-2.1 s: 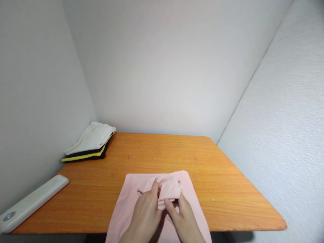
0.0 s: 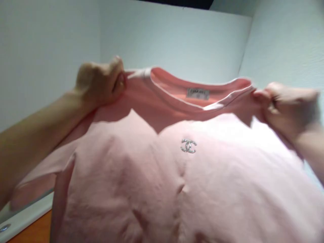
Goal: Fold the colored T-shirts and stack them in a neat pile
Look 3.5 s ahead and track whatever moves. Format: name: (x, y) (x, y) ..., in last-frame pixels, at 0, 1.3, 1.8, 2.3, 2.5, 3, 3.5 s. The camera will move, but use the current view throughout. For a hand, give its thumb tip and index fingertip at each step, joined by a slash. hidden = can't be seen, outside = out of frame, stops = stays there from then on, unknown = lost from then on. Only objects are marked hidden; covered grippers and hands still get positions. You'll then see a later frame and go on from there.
pink T-shirt: (177, 186) (154, 168) (153, 172) stops
left hand: (122, 78)/(115, 73) (147, 141)/(145, 137) (147, 140)/(145, 137) (158, 142)/(158, 139) (157, 142)/(158, 140) (143, 150)/(142, 145) (135, 164)/(132, 155)

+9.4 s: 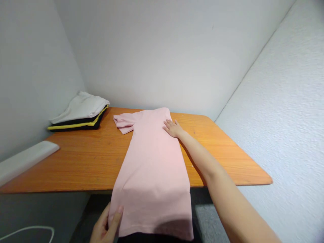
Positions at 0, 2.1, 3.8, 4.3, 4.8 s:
pink T-shirt: (154, 159) (152, 150) hidden (151, 150) (153, 151)
left hand: (124, 207)/(124, 203) (112, 159)/(113, 159) unknown
right hand: (163, 128)/(164, 123) (146, 124)/(149, 119) (136, 134)/(143, 121) (136, 134)/(136, 126) unknown

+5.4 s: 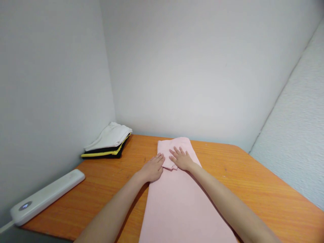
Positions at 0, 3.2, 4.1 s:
right hand: (170, 158)/(170, 151) (202, 240)/(200, 201) outside

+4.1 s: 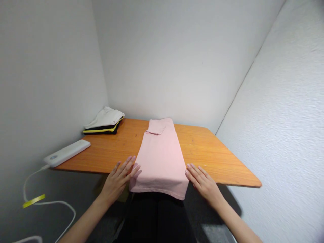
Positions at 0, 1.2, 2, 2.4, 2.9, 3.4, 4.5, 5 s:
pink T-shirt: (160, 153) (169, 162) (162, 154) (163, 152) (162, 150) (165, 162) (223, 157) (232, 162)
right hand: (196, 181)/(185, 174) (203, 161)/(198, 153) (177, 132)/(178, 136) (169, 139)/(174, 134) (163, 152)/(169, 144) (193, 167)/(199, 169) (256, 174)/(257, 171) (201, 143)/(202, 140)

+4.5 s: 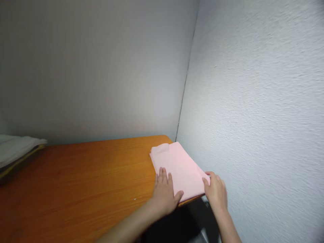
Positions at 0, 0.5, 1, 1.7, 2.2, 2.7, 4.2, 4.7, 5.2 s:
pink T-shirt: (179, 169) (187, 172) (183, 171) stops
white T-shirt: (15, 148) (15, 148) (15, 148) outside (76, 194) (82, 208) hidden outside (98, 197)
left hand: (183, 193)/(170, 174) (189, 199)/(175, 176) unknown
right hand: (206, 179)/(207, 175) (157, 158)/(159, 152) unknown

